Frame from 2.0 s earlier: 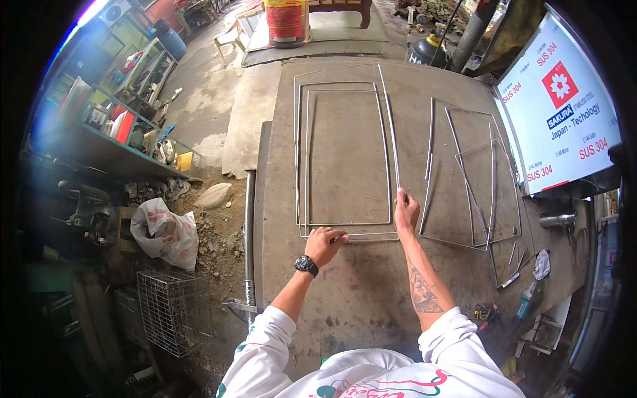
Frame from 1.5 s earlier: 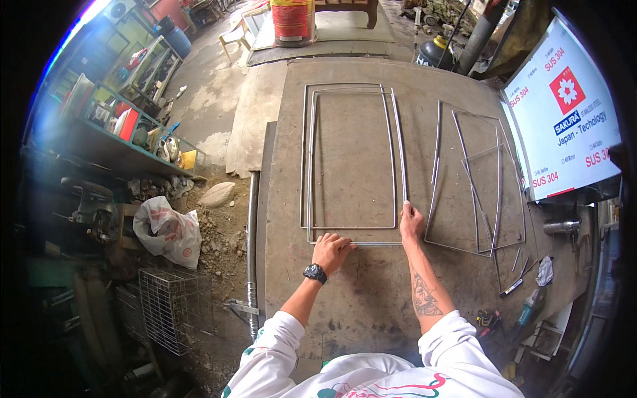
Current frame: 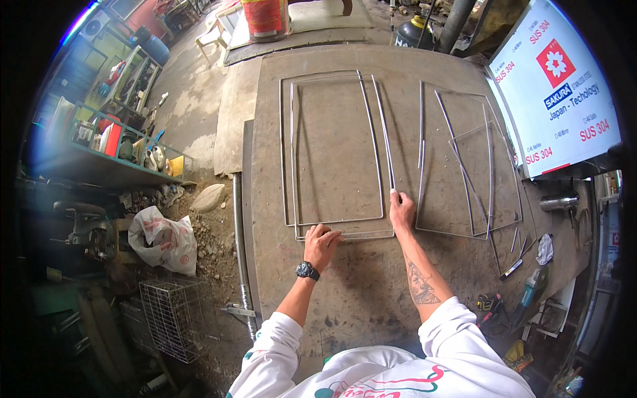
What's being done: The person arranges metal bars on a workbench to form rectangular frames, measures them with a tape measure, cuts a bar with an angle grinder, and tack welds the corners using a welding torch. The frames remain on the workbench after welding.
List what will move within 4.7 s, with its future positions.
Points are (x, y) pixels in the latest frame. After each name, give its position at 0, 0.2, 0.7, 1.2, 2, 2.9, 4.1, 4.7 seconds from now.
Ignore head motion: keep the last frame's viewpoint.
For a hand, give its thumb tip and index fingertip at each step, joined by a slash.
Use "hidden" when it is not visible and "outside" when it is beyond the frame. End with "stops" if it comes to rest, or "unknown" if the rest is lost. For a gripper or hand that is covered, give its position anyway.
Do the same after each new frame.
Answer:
rectangular metal bar frame: (340, 155) (339, 157) (342, 157) (341, 159) (340, 157) (337, 158) (334, 166) (333, 158)
left hand: (341, 237)/(339, 232) (340, 241)/(339, 235) (339, 241)/(337, 235) (332, 241)/(330, 236) (335, 243)/(333, 237) (335, 242)/(334, 236) (332, 243)/(332, 237) (331, 246)/(331, 238)
right hand: (392, 188)/(394, 200) (393, 191)/(393, 203) (390, 197)/(393, 205) (387, 204)/(393, 206) stops

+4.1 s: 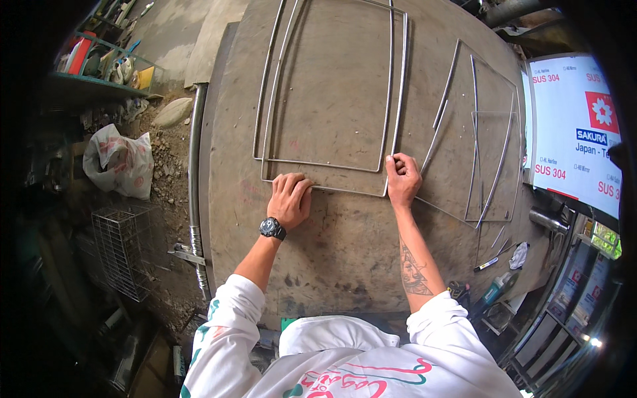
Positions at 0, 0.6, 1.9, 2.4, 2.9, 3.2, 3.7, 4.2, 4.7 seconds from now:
rectangular metal bar frame: (336, 95) (337, 86) (340, 82) (329, 64) (342, 73) stops
rectangular metal bar frame with overlapping ends: (470, 139) (470, 139) (470, 139) (470, 139) (470, 139) (470, 139) (470, 139) (485, 143) (458, 261)
left hand: (308, 189)/(310, 181) (306, 191)/(308, 183) (314, 185)/(313, 178) (293, 155)/(294, 149) (289, 168)/(289, 155) (299, 276)/(299, 271) (325, 309)/(320, 302) (304, 311)/(300, 307) (368, 312)/(362, 279)
right hand: (389, 157)/(394, 157) (387, 158)/(395, 149) (389, 155)/(396, 146) (375, 129)/(376, 139) (388, 205)/(388, 202) (395, 280)/(392, 280) (449, 198)/(442, 198) (493, 197)/(484, 189) (406, 320)/(383, 316)

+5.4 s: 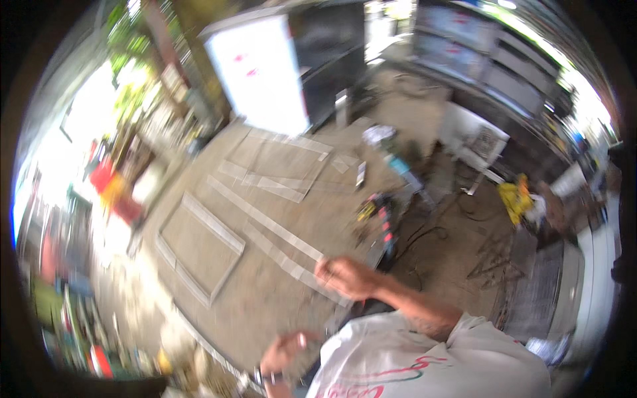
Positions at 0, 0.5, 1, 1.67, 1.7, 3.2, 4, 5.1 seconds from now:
rectangular metal bar frame with overlapping ends: (279, 244) (281, 290) (307, 287) (307, 283) (307, 283) (310, 284) (312, 286) (300, 252)
left hand: (298, 335)/(308, 331) (227, 336)/(237, 331) (284, 362)/(292, 361) (325, 329)/(321, 332) (318, 336)/(313, 339) (283, 352)/(275, 352) (288, 359)/(297, 363) (275, 345)/(291, 350)
right hand: (311, 277)/(319, 284) (363, 310)/(369, 285) (369, 225)/(359, 215) (356, 216)/(348, 201) (351, 216)/(344, 202) (333, 218)/(332, 214) (342, 222)/(346, 222) (331, 172)/(341, 182)

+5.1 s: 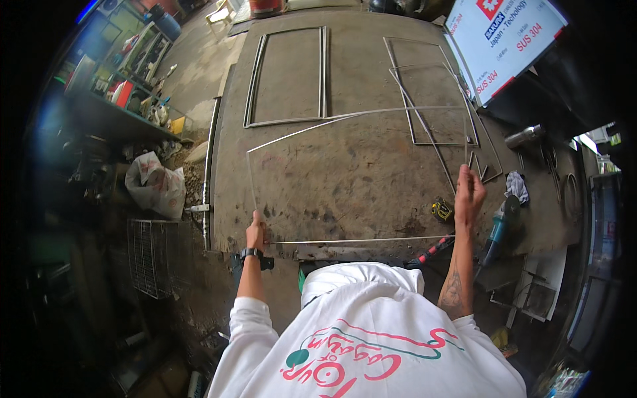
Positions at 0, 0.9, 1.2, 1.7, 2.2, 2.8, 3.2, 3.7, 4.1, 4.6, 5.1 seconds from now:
rectangular metal bar frame with overlapping ends: (360, 179) (340, 199) stops
yellow and black tape measure: (442, 210) (442, 210) (442, 210) (418, 219) (365, 260) (366, 237) (357, 238) (357, 240) (382, 241) (426, 238) (426, 238)
left hand: (254, 209)/(260, 227) (258, 232)/(255, 226) (257, 232)/(253, 227) (314, 239)/(318, 237) (351, 256)/(351, 258) (257, 240)/(250, 222) (262, 239)/(262, 227) (256, 236)/(257, 226) (257, 234)/(260, 227) (250, 230)/(253, 224) (247, 231)/(249, 223)
right hand: (464, 168)/(458, 184) (419, 210)/(422, 204) (423, 209)/(427, 203) (412, 225)/(414, 214) (361, 268)/(362, 258) (362, 244)/(368, 230) (353, 245)/(361, 233) (350, 247)/(359, 235) (378, 248)/(385, 235) (420, 246)/(425, 235) (420, 247)/(426, 235)

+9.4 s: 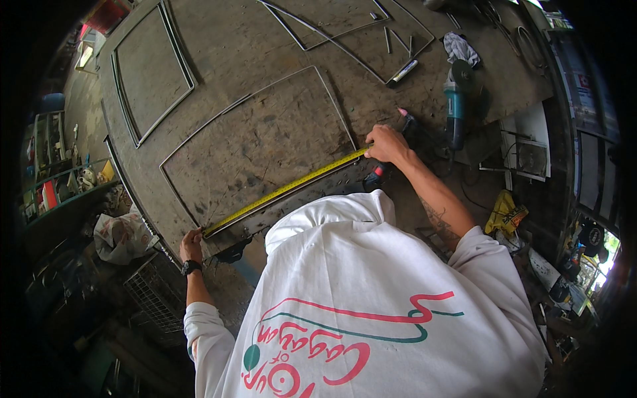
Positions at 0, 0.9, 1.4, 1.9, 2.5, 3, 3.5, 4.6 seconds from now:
yellow and black tape measure: (370, 146) (374, 147) (373, 148) (377, 148) (341, 63) (342, 65) (338, 66) (336, 68)
left hand: (198, 234)/(198, 229) (199, 235)/(200, 230) (198, 236)/(199, 231) (202, 234)/(202, 231) (170, 176)/(164, 172) (170, 180)/(165, 176) stops
right hand: (366, 154)/(368, 142) (369, 158)/(370, 145) (368, 157)/(369, 145) (370, 153)/(370, 144) (335, 71)/(335, 63) (335, 71)/(335, 63) (332, 71)/(333, 64) (329, 74)/(331, 65)

